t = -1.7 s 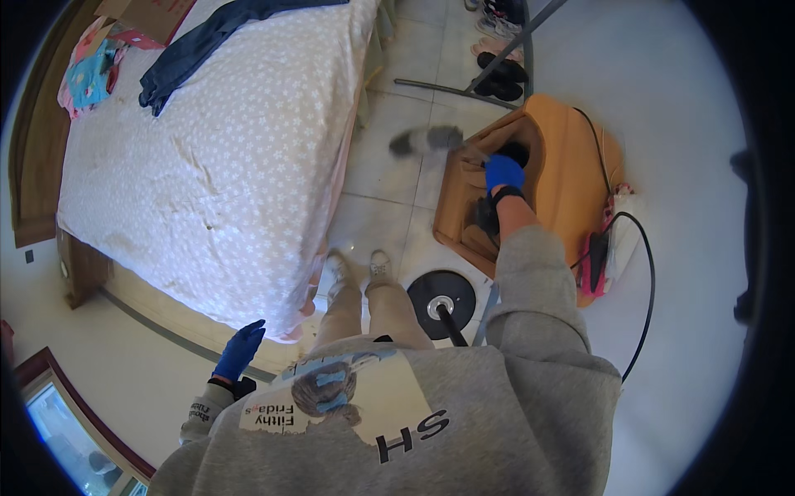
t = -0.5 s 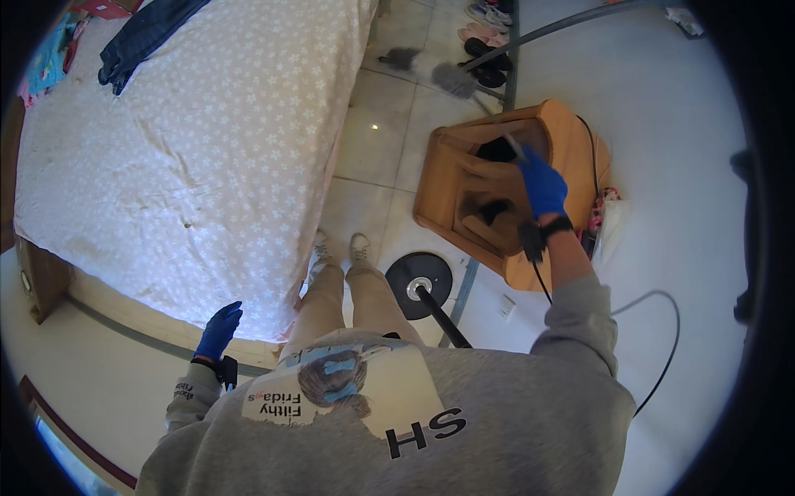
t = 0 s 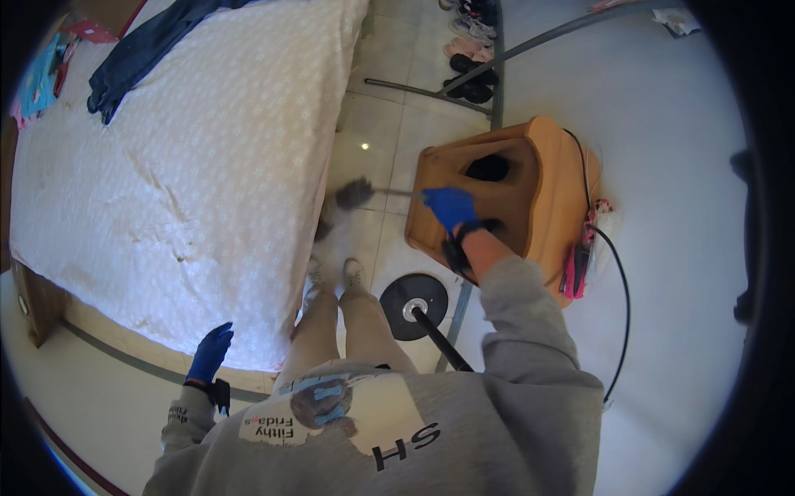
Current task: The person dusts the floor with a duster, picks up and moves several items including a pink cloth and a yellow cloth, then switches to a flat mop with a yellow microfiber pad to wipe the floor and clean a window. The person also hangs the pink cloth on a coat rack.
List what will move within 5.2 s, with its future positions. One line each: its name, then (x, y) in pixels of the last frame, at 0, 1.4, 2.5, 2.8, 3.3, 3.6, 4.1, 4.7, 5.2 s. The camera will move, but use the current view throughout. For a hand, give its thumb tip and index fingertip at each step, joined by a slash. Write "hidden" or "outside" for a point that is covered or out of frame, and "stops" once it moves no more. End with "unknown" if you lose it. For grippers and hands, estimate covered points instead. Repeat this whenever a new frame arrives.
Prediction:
gray fluffy long-handled duster: (355, 193) (372, 167) (426, 46) (448, 23) (448, 20) outside outside (425, 12) outside
left hand: (231, 335)/(230, 326) (222, 322)/(222, 313) (250, 207)/(252, 204) (241, 174)/(241, 174) (255, 158)/(254, 161) (271, 128)/(267, 133) (269, 149)/(264, 154) (275, 132)/(271, 139) (270, 149)/(265, 151)
right hand: (429, 200)/(427, 190) (456, 206)/(456, 194) (484, 62)/(485, 65) (497, 44)/(501, 46) (493, 30)/(494, 30) (494, 16)/(495, 16) (461, 7)/(466, 12) (478, 25)/(480, 27) (482, 32)/(484, 34)

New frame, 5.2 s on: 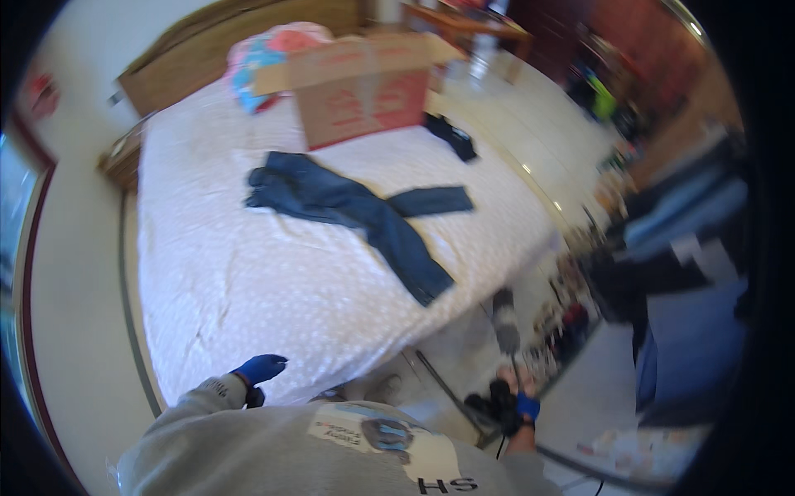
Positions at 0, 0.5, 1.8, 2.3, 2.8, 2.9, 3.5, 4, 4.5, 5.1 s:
gray fluffy long-handled duster: (508, 336) (449, 363) hidden (460, 322) (490, 312) (510, 304) (575, 180) (548, 172) (584, 155) (543, 147)
left hand: (285, 366)/(285, 360) (256, 380)/(257, 377) (254, 400)/(253, 396) (239, 395)/(242, 391) (245, 366)/(248, 362) (247, 365)/(249, 362) (287, 339)/(285, 337) (289, 349)/(287, 345) (286, 356)/(287, 348) (337, 339)/(332, 337)
right hand: (511, 393)/(514, 394) (440, 316)/(437, 319) (443, 248)/(441, 253) (542, 279)/(538, 283) (567, 276)/(566, 279) (575, 269)/(575, 272) (591, 187)/(591, 190) (570, 183)/(571, 184) (625, 154)/(623, 152) (561, 180)/(561, 176)

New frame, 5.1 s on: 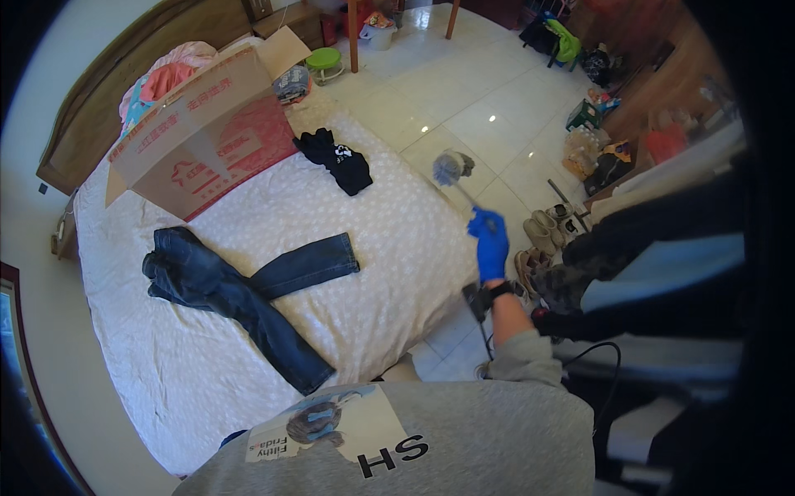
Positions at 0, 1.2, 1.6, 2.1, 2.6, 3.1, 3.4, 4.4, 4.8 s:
gray fluffy long-handled duster: (448, 170) (529, 140) (505, 179) (507, 182) (506, 136) (506, 111) (500, 91) (513, 71) (502, 63)
left hand: (241, 421)/(242, 415) (310, 395)/(309, 384) (352, 359)/(352, 350) (370, 322)/(366, 315) (421, 291)/(414, 292) (419, 225)/(409, 220) (386, 172)/(382, 175) (417, 17)/(415, 16) outside
right hand: (480, 220)/(480, 214) (564, 146)/(564, 140) (543, 154)/(543, 156) (546, 137)/(546, 142) (528, 111)/(528, 116) (523, 94)/(523, 94) (519, 73)/(519, 76) (535, 69)/(535, 72) (531, 60)/(531, 62)

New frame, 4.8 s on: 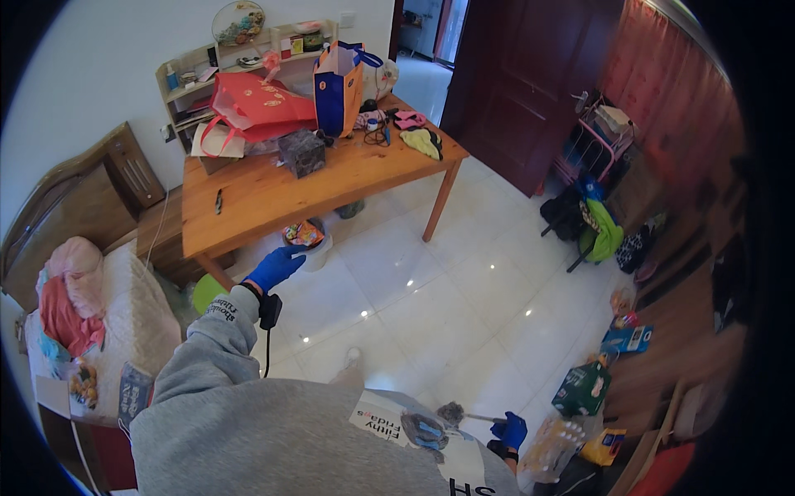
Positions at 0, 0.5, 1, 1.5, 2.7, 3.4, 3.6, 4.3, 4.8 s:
gray fluffy long-handled duster: (452, 413) (475, 337) (488, 272) (494, 222) (480, 132) (469, 74) (447, 75) (423, 104) (436, 82)
yellow cloth with dark trim: (422, 143) (422, 143) (422, 143) (426, 145) (420, 143) (362, 93) (319, 133) (261, 300) (275, 293)
pink cloth with dark trim: (409, 120) (409, 120) (409, 120) (409, 120) (416, 120) (350, 49) (300, 85) (211, 272) (218, 276)
left hand: (303, 260)/(302, 251) (371, 174)/(370, 167) (418, 148)/(427, 137) (419, 130)/(417, 128) (411, 124)/(408, 123) (342, 54)/(335, 51) (290, 98)/(279, 92) (215, 297)/(208, 293) (224, 299)/(217, 296)
right hand: (510, 415)/(508, 416) (525, 350)/(522, 356) (532, 278)/(529, 281) (532, 248)/(530, 251) (530, 179)/(525, 181) (507, 136)/(502, 137) (484, 142)/(480, 142) (422, 190)/(427, 193) (450, 164)/(446, 178)

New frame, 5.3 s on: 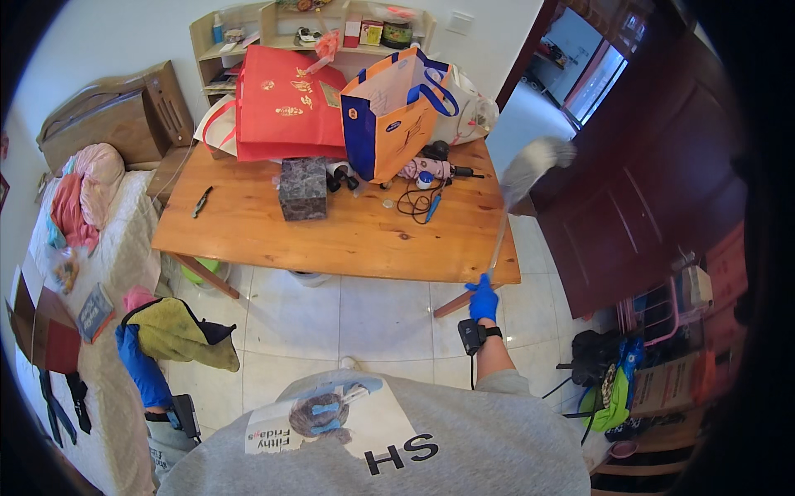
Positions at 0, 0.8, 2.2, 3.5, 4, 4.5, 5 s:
gray fluffy long-handled duster: (518, 181) (486, 196) (466, 244) hidden hidden hidden hidden
yellow cloth with dark trim: (178, 334) (178, 339) outside hidden hidden hidden hidden
pink cloth with dark trim: (140, 299) (134, 311) outside hidden hidden hidden hidden
left hand: (132, 327)/(135, 316) (131, 339)/(130, 330) outside unknown
right hand: (483, 274)/(473, 283) (447, 271)/(429, 287) (286, 344)/(301, 352) unknown

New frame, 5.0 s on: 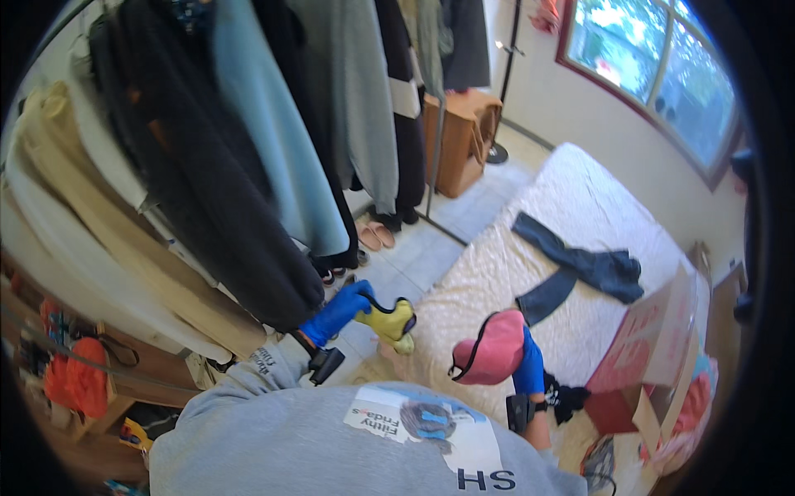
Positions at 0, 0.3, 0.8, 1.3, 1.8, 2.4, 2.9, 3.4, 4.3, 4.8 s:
yellow cloth with dark trim: (391, 322) (335, 345) (329, 369) (407, 286) (441, 257) (470, 247) (498, 178) (476, 162) (523, 231) (529, 357)
pink cloth with dark trim: (491, 350) (468, 359) (483, 376) (500, 366) (495, 369) (515, 364) (491, 327) (500, 277) (514, 412) (442, 481)
left hand: (364, 308)/(371, 306) (314, 321)/(321, 323) (318, 340)/(332, 337) (404, 265)/(417, 264) (456, 236)/(468, 242) (495, 222)/(496, 227) (513, 165)/(519, 172) (490, 146)/(497, 153) (543, 212)/(552, 216) (566, 347)/(565, 347)
right hand: (516, 343)/(518, 327) (495, 340)/(488, 333) (506, 353)/(495, 351) (527, 346)/(516, 347) (527, 358)/(517, 357) (545, 356)/(536, 351) (521, 323)/(510, 326) (521, 275)/(511, 284) (521, 412)/(518, 405) outside

